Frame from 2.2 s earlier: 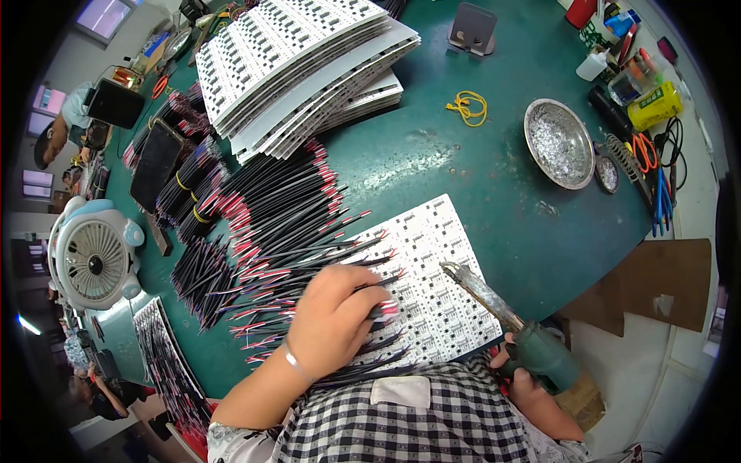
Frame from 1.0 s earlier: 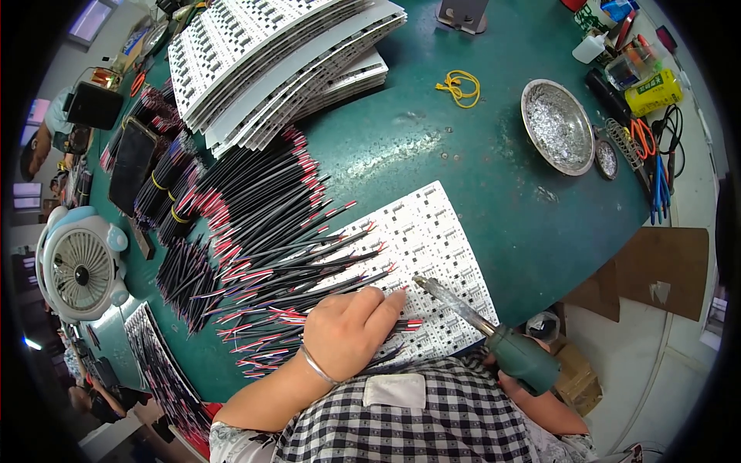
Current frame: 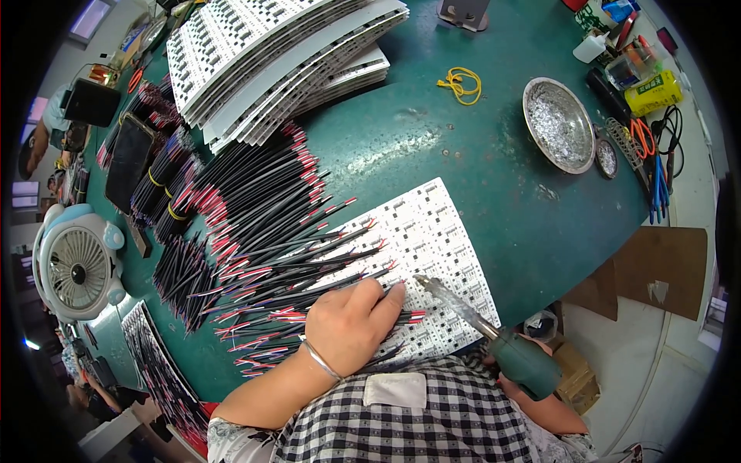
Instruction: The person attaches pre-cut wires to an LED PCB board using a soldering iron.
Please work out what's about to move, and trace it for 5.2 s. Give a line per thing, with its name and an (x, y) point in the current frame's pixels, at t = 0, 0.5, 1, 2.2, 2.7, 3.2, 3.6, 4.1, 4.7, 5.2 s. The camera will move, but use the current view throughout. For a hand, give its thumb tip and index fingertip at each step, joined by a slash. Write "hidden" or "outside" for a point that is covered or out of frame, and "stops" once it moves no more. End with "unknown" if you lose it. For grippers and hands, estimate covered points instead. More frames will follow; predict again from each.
green soldering gun: (508, 347) (498, 344) (511, 346) (501, 351) (514, 353) (526, 350) (510, 358) (500, 354) stops
bunch of red-tipped black wires: (391, 317) (391, 315) (390, 315) (390, 316) (389, 316) (378, 343) (399, 325) (397, 335) stops
left hand: (384, 309)/(400, 289) (386, 307)/(399, 289) (386, 307)/(401, 288) (386, 309)/(401, 292) (387, 309)/(401, 293) (363, 336)/(382, 316) (391, 323)/(405, 306) (383, 326)/(408, 305) (393, 323)/(407, 306) (391, 324)/(406, 308)
right hand: (483, 370)/(489, 346) (480, 367)/(486, 344) (484, 361)/(492, 338) (482, 372)/(490, 345) (491, 365)/(494, 351) (503, 363)/(500, 349) (492, 375)/(491, 357) (488, 370)/(486, 358) (489, 372)/(489, 358) (487, 378)/(490, 359)

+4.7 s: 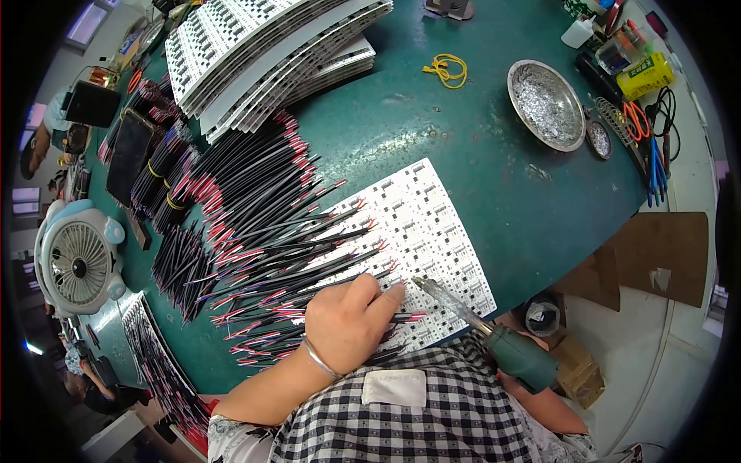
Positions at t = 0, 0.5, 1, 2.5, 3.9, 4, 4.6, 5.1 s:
bunch of red-tipped black wires: (391, 317) (390, 316) (390, 314) (396, 337) (402, 330) stops
left hand: (386, 307)/(400, 289) (384, 308)/(399, 291) (379, 317)/(400, 293) (387, 329)/(408, 308) (394, 323)/(411, 303) stops
right hand: (487, 359)/(487, 344) (486, 365)/(488, 346) (489, 361)/(486, 349) (488, 370)/(486, 356) (493, 367)/(493, 355) (490, 382)/(490, 357) (492, 368)/(492, 354) (493, 367)/(495, 351)

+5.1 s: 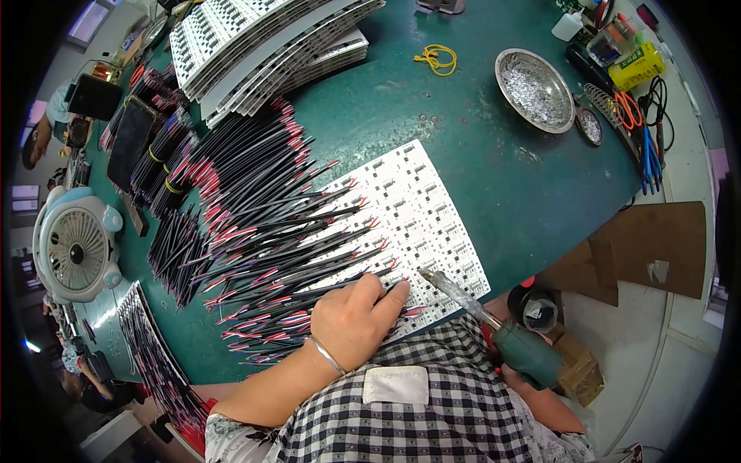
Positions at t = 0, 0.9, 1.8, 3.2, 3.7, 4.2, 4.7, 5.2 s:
left hand: (387, 306)/(405, 285) (390, 303)/(404, 288) (389, 306)/(404, 288) (391, 322)/(407, 308) (391, 323)/(410, 302) stops
right hand: (490, 355)/(491, 338) (490, 359)/(492, 343) (487, 361)/(488, 343) (503, 371)/(500, 353) (496, 370)/(498, 354) stops

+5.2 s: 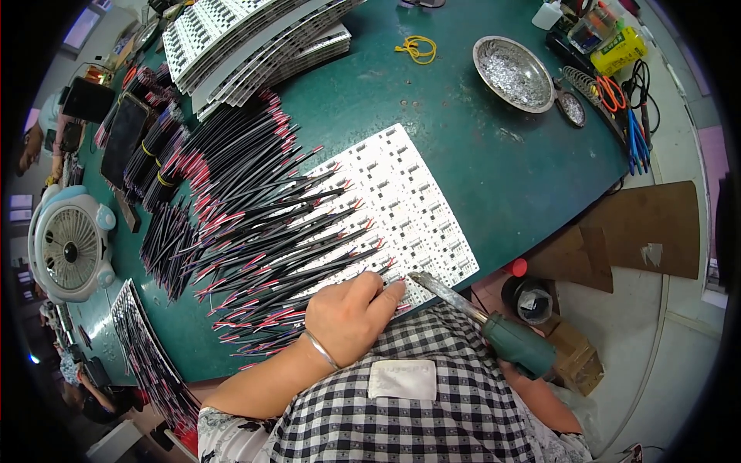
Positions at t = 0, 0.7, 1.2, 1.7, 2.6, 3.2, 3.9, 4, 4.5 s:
green soldering gun: (499, 330) (506, 332) (516, 328) (505, 332) (506, 337) (494, 339) (530, 319) (528, 323) (504, 348)
bunch of red-tipped black wires: (394, 307) (393, 306) (394, 307) (392, 306) (389, 305) (389, 302) (380, 299) (376, 305) (388, 289)
left hand: (384, 304)/(401, 286) (385, 303)/(399, 284) (385, 303)/(399, 284) (384, 307)/(400, 288) (381, 305)/(397, 290) (376, 304)/(397, 288) (380, 303)/(386, 291) (380, 307)/(384, 297) (384, 312)/(398, 302)
right hand: (491, 353)/(490, 342) (493, 355)/(494, 340) (490, 353)/(491, 341) (493, 356)/(494, 343) (490, 358)/(493, 339) (482, 357)/(483, 342) (516, 354)/(502, 318) (512, 355)/(502, 320) (490, 368)/(492, 351)

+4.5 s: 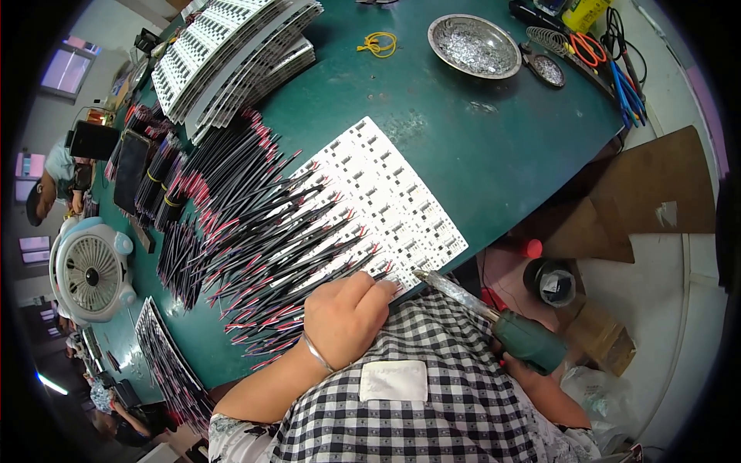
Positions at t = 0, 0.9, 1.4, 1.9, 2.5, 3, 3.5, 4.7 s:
green soldering gun: (512, 329) (503, 330) (501, 330) (507, 330) (517, 329) (510, 330) (508, 331) (539, 211)
left hand: (380, 302)/(390, 289) (389, 304)/(400, 287) (390, 304)/(400, 287) (384, 302)/(402, 288) (392, 303)/(402, 288) (386, 301)/(402, 290) (388, 303)/(403, 292) (175, 243)/(168, 229)
right hand: (498, 351)/(499, 333) (489, 347)/(492, 332) (489, 344)/(494, 327) (497, 349)/(498, 330) (497, 349)/(503, 323) (497, 355)/(500, 331) (496, 347)/(497, 333) (537, 250)/(515, 226)

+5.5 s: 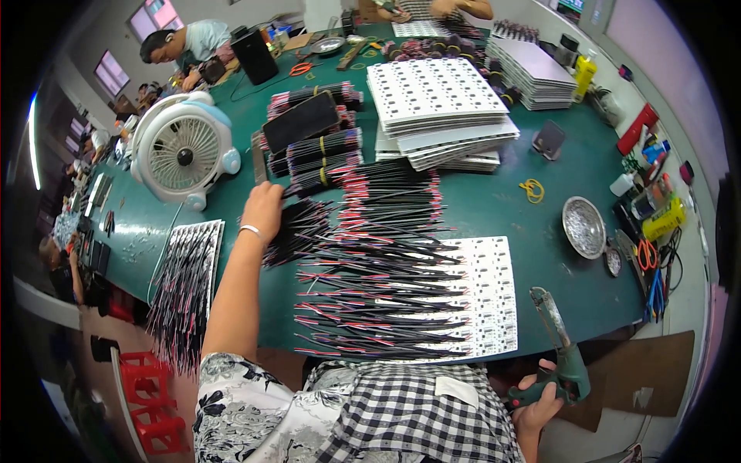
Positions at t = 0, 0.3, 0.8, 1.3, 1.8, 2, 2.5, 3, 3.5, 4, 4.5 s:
green soldering gun: (570, 360) (573, 357) (570, 324) (565, 308) (527, 318) (522, 317) (521, 314) (526, 321) (521, 321) (558, 320) (535, 332)
bunch of purple-tipped black wires: (281, 201) (230, 232) (263, 217) (442, 259) (440, 264) (440, 263) (441, 263) (441, 262) (440, 262) (454, 269) (445, 272)
left hand: (278, 201)/(278, 195) (225, 219)/(223, 209) (277, 209)/(277, 199) (443, 261)/(459, 251) (444, 264)/(461, 253) (444, 263)/(460, 252) (443, 264)/(462, 252) (444, 262)/(461, 253) (446, 262)/(460, 255) (451, 265)/(463, 252) (447, 273)/(459, 264)
right hand: (554, 382)/(551, 363) (557, 378)/(555, 358) (567, 342)/(557, 324) (559, 334)/(553, 310) (512, 339)/(520, 318) (511, 339)/(519, 317) (512, 337)/(516, 317) (512, 346)/(513, 331) (510, 346)/(517, 326) (542, 341)/(542, 321) (521, 357)/(522, 336)

